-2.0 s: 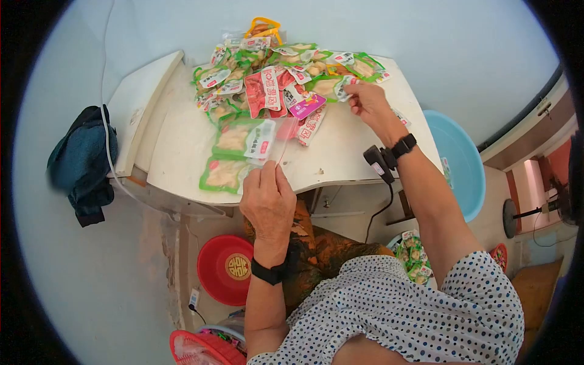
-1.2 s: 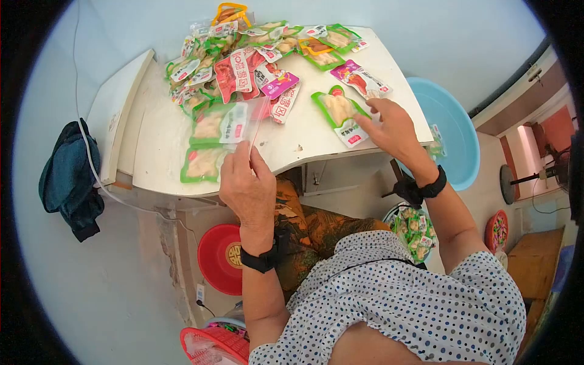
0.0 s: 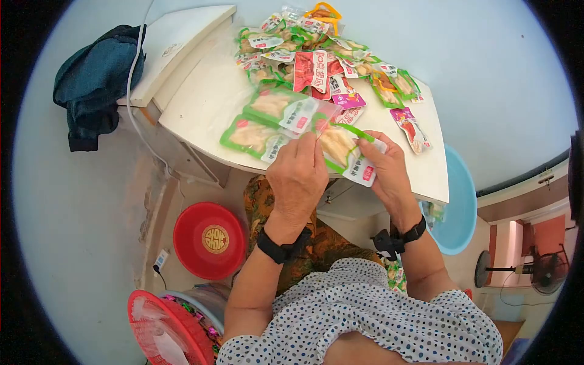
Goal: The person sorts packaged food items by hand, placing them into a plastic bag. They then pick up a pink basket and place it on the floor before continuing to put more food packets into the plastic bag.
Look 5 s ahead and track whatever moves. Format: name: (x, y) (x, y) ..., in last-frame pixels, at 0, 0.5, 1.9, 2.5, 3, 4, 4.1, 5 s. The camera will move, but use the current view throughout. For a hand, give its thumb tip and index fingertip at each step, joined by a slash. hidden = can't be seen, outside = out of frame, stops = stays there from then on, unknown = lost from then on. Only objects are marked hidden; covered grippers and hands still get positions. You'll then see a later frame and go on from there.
clear zip bag of green packets: (278, 123) (277, 125) (287, 129) (294, 128) (298, 139) (313, 231) (309, 231) (324, 234)
green snack packet: (349, 153) (274, 135) (269, 136) (274, 138) (277, 143) hidden hidden hidden
left hand: (316, 143)/(314, 137) (319, 143)/(314, 136) (307, 190)/(318, 169) (297, 191)/(300, 186) (264, 202)/(275, 187) (251, 257)/(247, 250) (248, 256)/(243, 249) (301, 226)/(294, 212)
right hand: (363, 140)/(360, 133) (313, 144)/(301, 131) (341, 124)/(343, 104) (345, 129)/(335, 119) (345, 129)/(345, 129) (338, 187)/(330, 189) (334, 184)/(326, 185) (334, 194)/(328, 195)

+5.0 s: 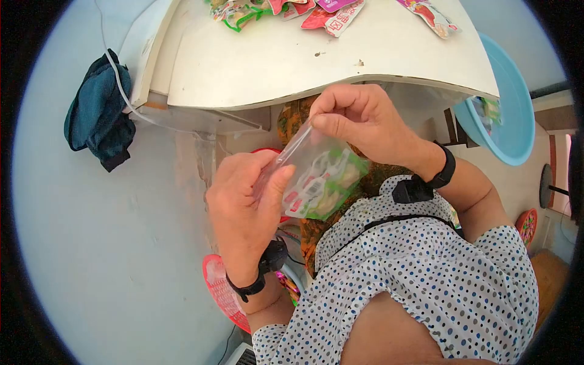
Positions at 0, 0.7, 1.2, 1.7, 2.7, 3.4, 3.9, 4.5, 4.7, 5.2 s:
clear zip bag of green packets: (315, 175) (324, 184) (318, 182) (325, 194) (313, 203) (319, 208) (520, 83) (510, 101) (495, 97) (498, 98)
left hand: (287, 170)/(273, 157) (298, 177)/(292, 177) (264, 213)/(253, 213) (301, 196)/(290, 189) (301, 186)/(301, 195) (311, 185)/(315, 186) (327, 161)/(333, 170) (328, 157)/(331, 170) (329, 157)/(334, 170) (326, 153)/(332, 163)
right hand: (317, 123)/(312, 126) (318, 152)/(316, 147) (329, 142)/(326, 144) (324, 175)/(320, 167) (357, 213)/(350, 204) (348, 192)/(341, 184) (547, 99)/(540, 83) (519, 110)/(516, 104) (497, 118)/(500, 114) (527, 78)/(520, 72)

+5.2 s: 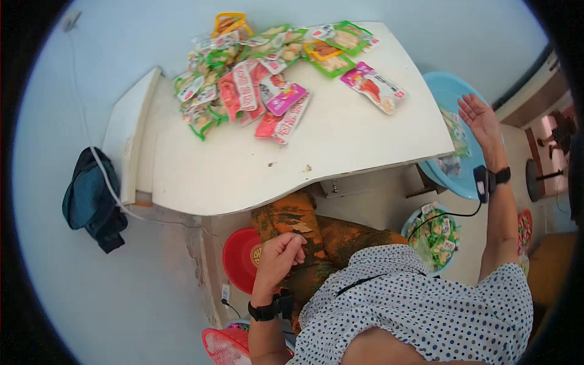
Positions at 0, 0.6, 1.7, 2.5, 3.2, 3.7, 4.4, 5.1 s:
clear zip bag: hidden hidden hidden (222, 78) (219, 87) (239, 60) (219, 88) (214, 122)
left hand: (297, 238)/(305, 245) (252, 272)/(256, 274) (172, 121)/(168, 124) (173, 88)/(191, 79) (165, 86)/(177, 82) (185, 88)/(193, 89) (164, 103)/(167, 104) (246, 135)/(227, 135)
right hand: (474, 97)/(468, 95) (226, 135)/(222, 134) (238, 83)/(224, 95) (258, 48)/(250, 55) (262, 48)/(259, 60) (293, 30)/(287, 40) (251, 67)/(248, 73) (226, 124)/(239, 131)

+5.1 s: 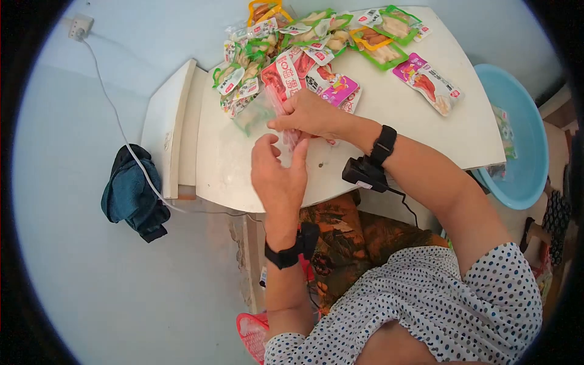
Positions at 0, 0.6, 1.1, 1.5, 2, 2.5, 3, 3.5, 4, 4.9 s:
clear zip bag: (260, 123) (257, 135) (257, 137) (256, 140) (257, 142) (252, 148) (254, 145) (257, 139) (248, 156) (243, 164)
left hand: (296, 139)/(275, 139) (291, 142)/(277, 145) (292, 141)/(278, 144) (281, 146)/(279, 148) (267, 152)/(274, 159) (296, 143)/(280, 145) (282, 151)/(268, 147) (278, 167)/(259, 150) (241, 166)/(232, 158) (262, 159)/(256, 155)
right hand: (274, 126)/(287, 132) (278, 134)/(283, 142) (270, 134)/(279, 138) (269, 141)/(279, 145) (273, 143)/(276, 149) (266, 150)/(288, 147) (266, 146)/(282, 149) (264, 136)/(280, 147) (274, 158)/(288, 156) (275, 137)/(263, 129)

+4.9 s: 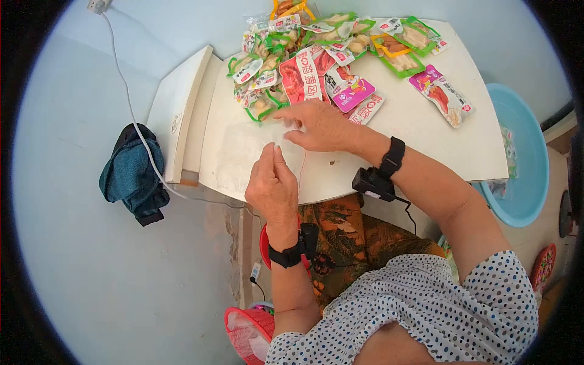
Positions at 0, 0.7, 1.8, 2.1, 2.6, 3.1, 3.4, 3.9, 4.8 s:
clear zip bag: (255, 153) (251, 154) (278, 158) (289, 163) (297, 163) (290, 167) (288, 163) (290, 167) (297, 164)
red snack packet: (300, 78) (300, 79) (391, 134) (372, 157) (344, 165) (291, 182) (284, 177) (277, 179) (278, 179)
red snack packet: (365, 109) (365, 109) (365, 109) (365, 109) (365, 109) (365, 109) (365, 109) (347, 122) (387, 153)
left hand: (276, 150)/(270, 146) (274, 150)/(272, 148) (301, 152)/(293, 146) (311, 154)/(304, 148) (332, 159)/(328, 152) (330, 159)/(325, 150) (321, 158)/(318, 151) (321, 155)/(316, 149) (320, 157)/(318, 155)
right hand: (290, 130)/(279, 121) (312, 95)/(299, 80) (412, 143)/(415, 111) (399, 164)/(399, 130) (357, 168)/(360, 153) (328, 181)/(322, 173) (323, 181)/(321, 173) (372, 126)/(361, 117) (397, 167)/(406, 146)

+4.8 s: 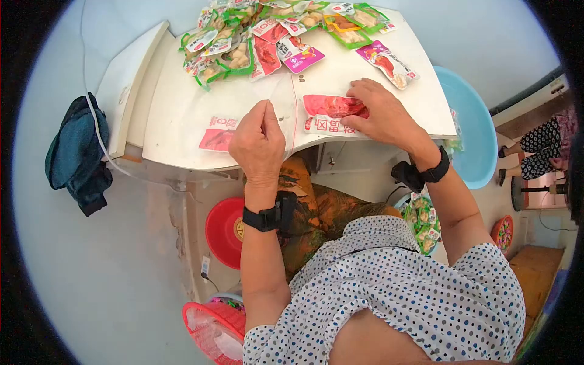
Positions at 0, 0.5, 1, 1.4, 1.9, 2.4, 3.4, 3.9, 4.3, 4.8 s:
clear zip bag: (245, 114) (244, 112) (238, 109) (235, 110) (239, 114) (245, 117) (241, 118) (239, 121) (234, 125) (228, 125)
red snack packet: (224, 134) (224, 136) (219, 135) (219, 133) (217, 138) (228, 135) (220, 136) (217, 138) (212, 142) (206, 142)
red snack packet: (336, 115) (343, 122) (316, 114) (280, 107) (252, 102) (242, 101) (239, 106) (238, 106) (237, 108) (226, 105)
red snack packet: (265, 57) (265, 57) (265, 57) (265, 57) (265, 57) (265, 57) (267, 56) (307, 63) (338, 116) (280, 121)
left hand: (269, 106)/(267, 105) (275, 109)/(271, 105) (272, 111)/(268, 102) (277, 110)/(274, 97) (279, 106)/(275, 98) (282, 109)/(277, 93) (260, 136)/(259, 128) (262, 134)/(257, 127) (261, 131)/(255, 124) (258, 128)/(251, 121)
right hand: (348, 120)/(356, 100) (358, 110)/(358, 106) (326, 93)/(322, 90) (299, 100)/(294, 81) (282, 104)/(292, 73) (281, 91)/(285, 60) (278, 66)/(298, 75) (328, 53)/(328, 55) (378, 104)/(373, 101) (311, 110)/(306, 106)

